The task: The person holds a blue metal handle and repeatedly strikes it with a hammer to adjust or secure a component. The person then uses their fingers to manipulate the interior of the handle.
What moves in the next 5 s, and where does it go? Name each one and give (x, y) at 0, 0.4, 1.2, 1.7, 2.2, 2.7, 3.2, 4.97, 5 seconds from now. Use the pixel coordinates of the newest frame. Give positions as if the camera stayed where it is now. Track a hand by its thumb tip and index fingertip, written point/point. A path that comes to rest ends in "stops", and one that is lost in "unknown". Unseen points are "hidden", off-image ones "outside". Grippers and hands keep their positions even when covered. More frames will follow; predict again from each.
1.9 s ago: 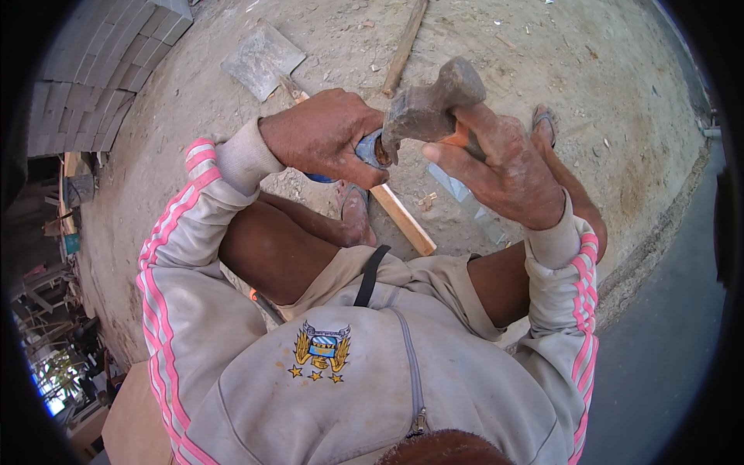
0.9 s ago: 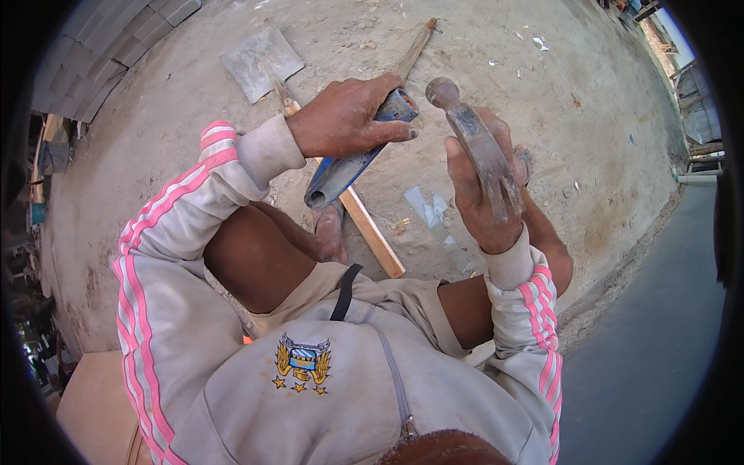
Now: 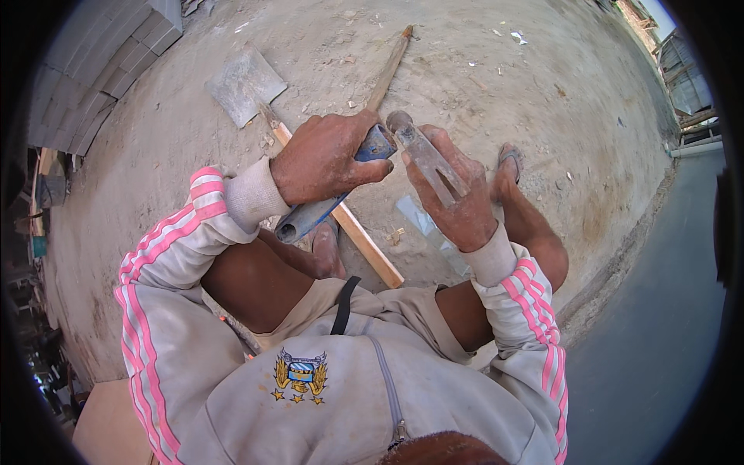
claw hammer with orange and black grip: (428, 160) (432, 166) (495, 171) (480, 174) (447, 167) (352, 108) (355, 63) (348, 203) (348, 204)
blue D-shaped shovel handle: (337, 184) (337, 175) (338, 136) (350, 164) (315, 171) (226, 159) (223, 146) (306, 192) (306, 193)
left hand: (381, 162)/(370, 131) (378, 161)/(368, 128) (352, 95)/(363, 82) (379, 122)/(381, 115) (369, 93)/(361, 94) (253, 53)/(262, 76) (259, 27)/(258, 48) (288, 157)/(308, 174) (289, 157)/(308, 174)
right hand: (415, 160)/(419, 137) (420, 163)/(427, 139) (413, 169)/(422, 148) (374, 187)/(394, 172) (371, 177)/(389, 154) (411, 110)/(416, 91) (427, 65)/(418, 43) (358, 213)/(370, 195) (357, 213)/(370, 195)

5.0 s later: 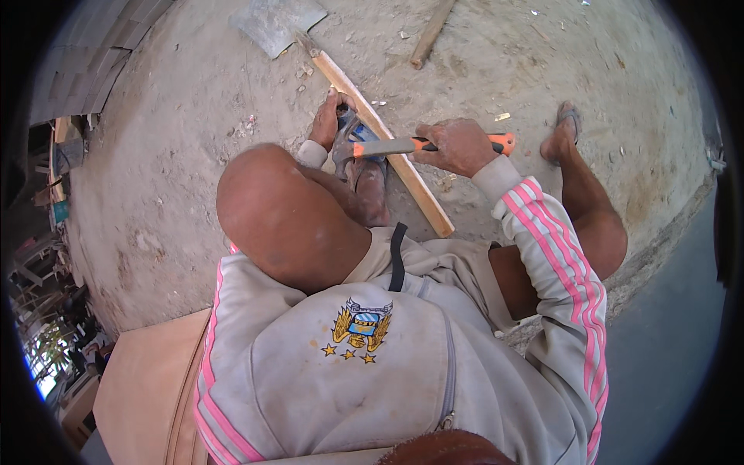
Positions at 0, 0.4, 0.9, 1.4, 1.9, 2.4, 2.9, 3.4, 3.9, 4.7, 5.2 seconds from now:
claw hammer with orange and black grip: (403, 145) (401, 138) (412, 113) (414, 129) (424, 159) (461, 139) (496, 146) (653, 214) (649, 234) (619, 134) (625, 112)
blue D-shaped shovel handle: (352, 130) (358, 133) (352, 140) (362, 154) (314, 147) (358, 148) (356, 99) (463, 119) (471, 116) (575, 122) (577, 124)
left hand: (333, 90)/(355, 109) (349, 94)/(354, 111) (367, 75)/(365, 101) (363, 88)/(368, 113) (279, 108)/(296, 118) (394, 108)/(398, 112) (415, 65)/(398, 74) (515, 135)/(508, 133) (518, 169)/(510, 166) outside/(588, 54) (609, 54)/(593, 58)
right hand: (414, 157)/(428, 137) (414, 152)/(424, 131) (436, 122)/(441, 103) (429, 129)/(431, 125) (439, 160)/(446, 150) (489, 156)/(498, 140) (514, 162)/(523, 147) (689, 184)/(677, 186) (690, 208)/(678, 209) (599, 141)/(590, 126) (597, 127)/(582, 99)

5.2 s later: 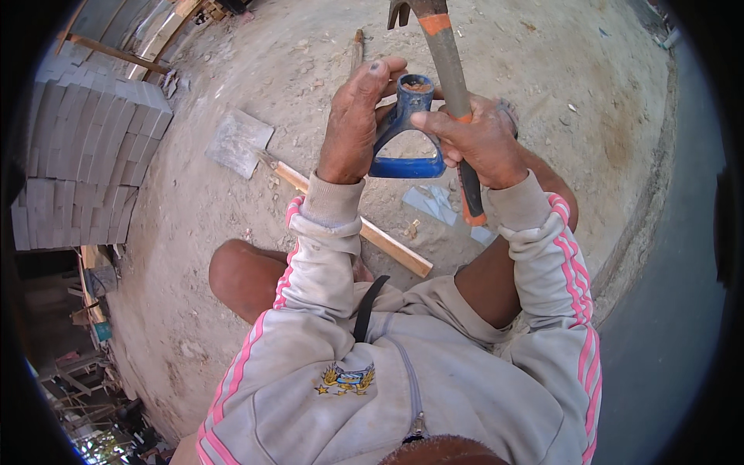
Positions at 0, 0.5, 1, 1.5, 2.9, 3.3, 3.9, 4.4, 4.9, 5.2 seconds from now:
claw hammer with orange and black grip: (451, 81) (468, 62) (443, 99) (427, 105) (368, 139) (372, 143) (378, 138) stops
blue D-shaped shovel handle: (408, 130) (370, 98) (358, 73) (357, 76) (303, 119) (304, 126) (311, 124) (309, 127) (309, 131) (309, 134)
left hand: (369, 64)/(399, 66) (382, 120)/(379, 75) (390, 101)/(369, 47) (382, 102)/(359, 60) (326, 138)/(307, 97) (327, 143)/(308, 108) (334, 141)/(313, 105) (334, 144)/(311, 110) (331, 146)/(311, 112) (332, 149)/(313, 116)
right hand: (416, 120)/(419, 103) (436, 106)/(436, 88) (405, 120)/(413, 117) (393, 131)/(397, 119) (343, 164)/(349, 153) (347, 167)/(350, 151) (356, 168)/(368, 168) (360, 172)/(371, 168) stops

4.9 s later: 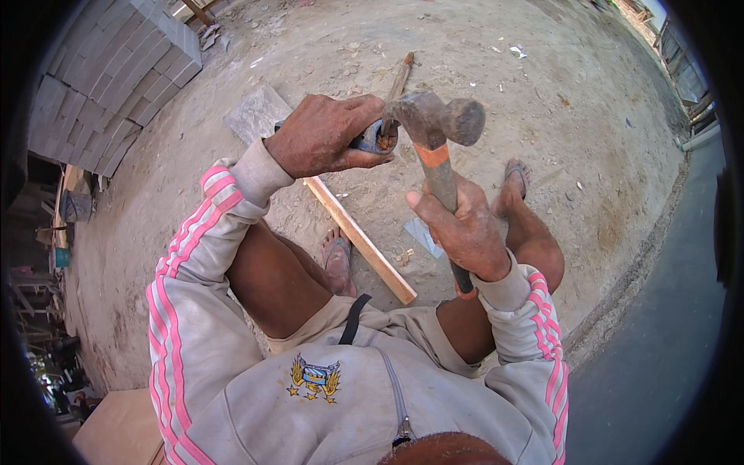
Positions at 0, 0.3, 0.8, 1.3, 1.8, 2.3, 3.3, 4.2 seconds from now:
claw hammer with orange and black grip: (438, 174) (438, 174) (478, 155) (498, 157) (513, 116) (467, 132) (439, 154) (423, 158)
blue D-shaped shovel handle: (369, 137) (368, 140) (360, 141) (356, 148) (364, 145) (363, 152) (370, 128) (370, 127)
left hand: (385, 160)/(376, 121) (385, 163)/(377, 125) (373, 161)/(374, 123) (362, 141)/(388, 105) (380, 167)/(384, 131) (366, 168)/(377, 135) (387, 151)/(378, 111) (377, 146)/(372, 108)
right hand: (412, 198)/(418, 198) (411, 197)/(417, 194) (464, 167)/(465, 156) (483, 152)/(485, 131) (482, 123)/(494, 90) (448, 139)/(452, 90) (398, 156)/(399, 133) (379, 159)/(396, 142)

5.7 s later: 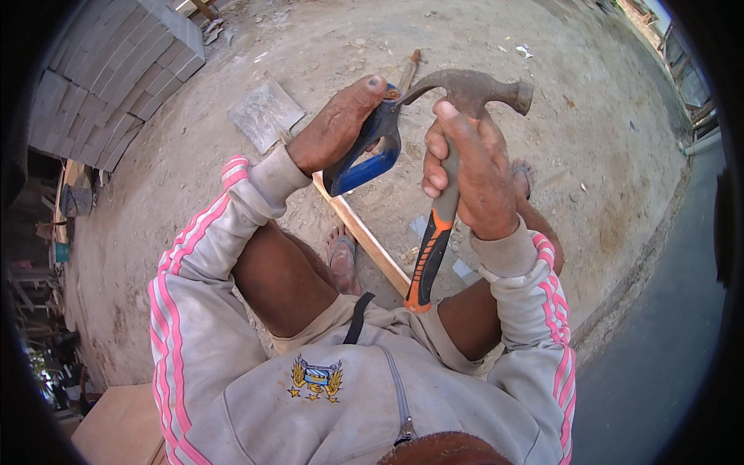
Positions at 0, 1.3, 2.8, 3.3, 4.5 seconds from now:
claw hammer with orange and black grip: (451, 169) (462, 165) (426, 183) (417, 201) (423, 200)
blue D-shaped shovel handle: (367, 142) (381, 130) (328, 113) (327, 121) (314, 128)
left hand: (379, 73)/(394, 111) (400, 152)/(391, 115) (387, 142)/(374, 105) (388, 150)/(376, 114) (369, 161)/(368, 129)
right hand: (447, 103)/(442, 128) (431, 138)/(428, 136) (399, 134)/(401, 146) (401, 142)/(407, 147) (399, 144)/(405, 159)

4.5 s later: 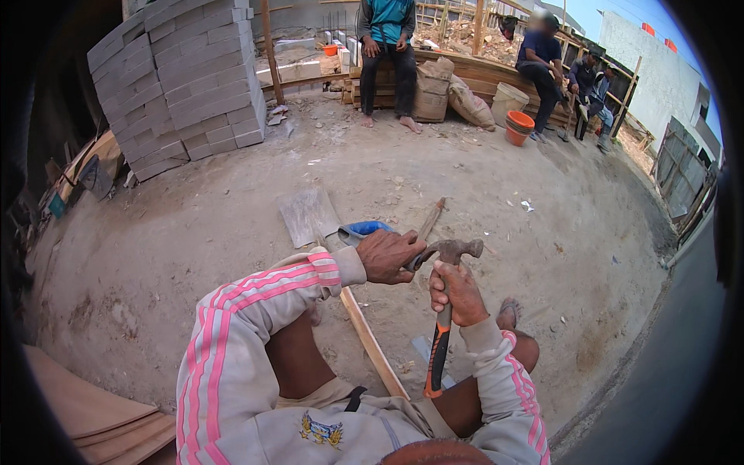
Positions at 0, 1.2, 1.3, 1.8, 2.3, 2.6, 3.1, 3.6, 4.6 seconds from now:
claw hammer with orange and black grip: (445, 302) (482, 277) (480, 276) (503, 204) (509, 210) (510, 222) (530, 214) (526, 190) (511, 219)
blue D-shaped shovel handle: (374, 238) (428, 214) (425, 214) (427, 146) (461, 172) (471, 168) (464, 155) (452, 181) (435, 216)
left hand: (407, 273)/(412, 250) (459, 246)/(461, 220) (458, 246)/(459, 221) (410, 75)/(435, 104) (463, 122)/(471, 143) (476, 137)/(478, 140) (485, 176)/(473, 145) (462, 198)/(461, 171) (439, 230)/(444, 210)
right hand: (437, 262)/(438, 273) (485, 235)/(483, 240) (485, 235)/(483, 239) (510, 159)/(503, 181) (529, 151)/(517, 159) (528, 158)/(513, 164) (544, 168)/(536, 181) (506, 191)/(519, 177) (484, 213)/(496, 193)

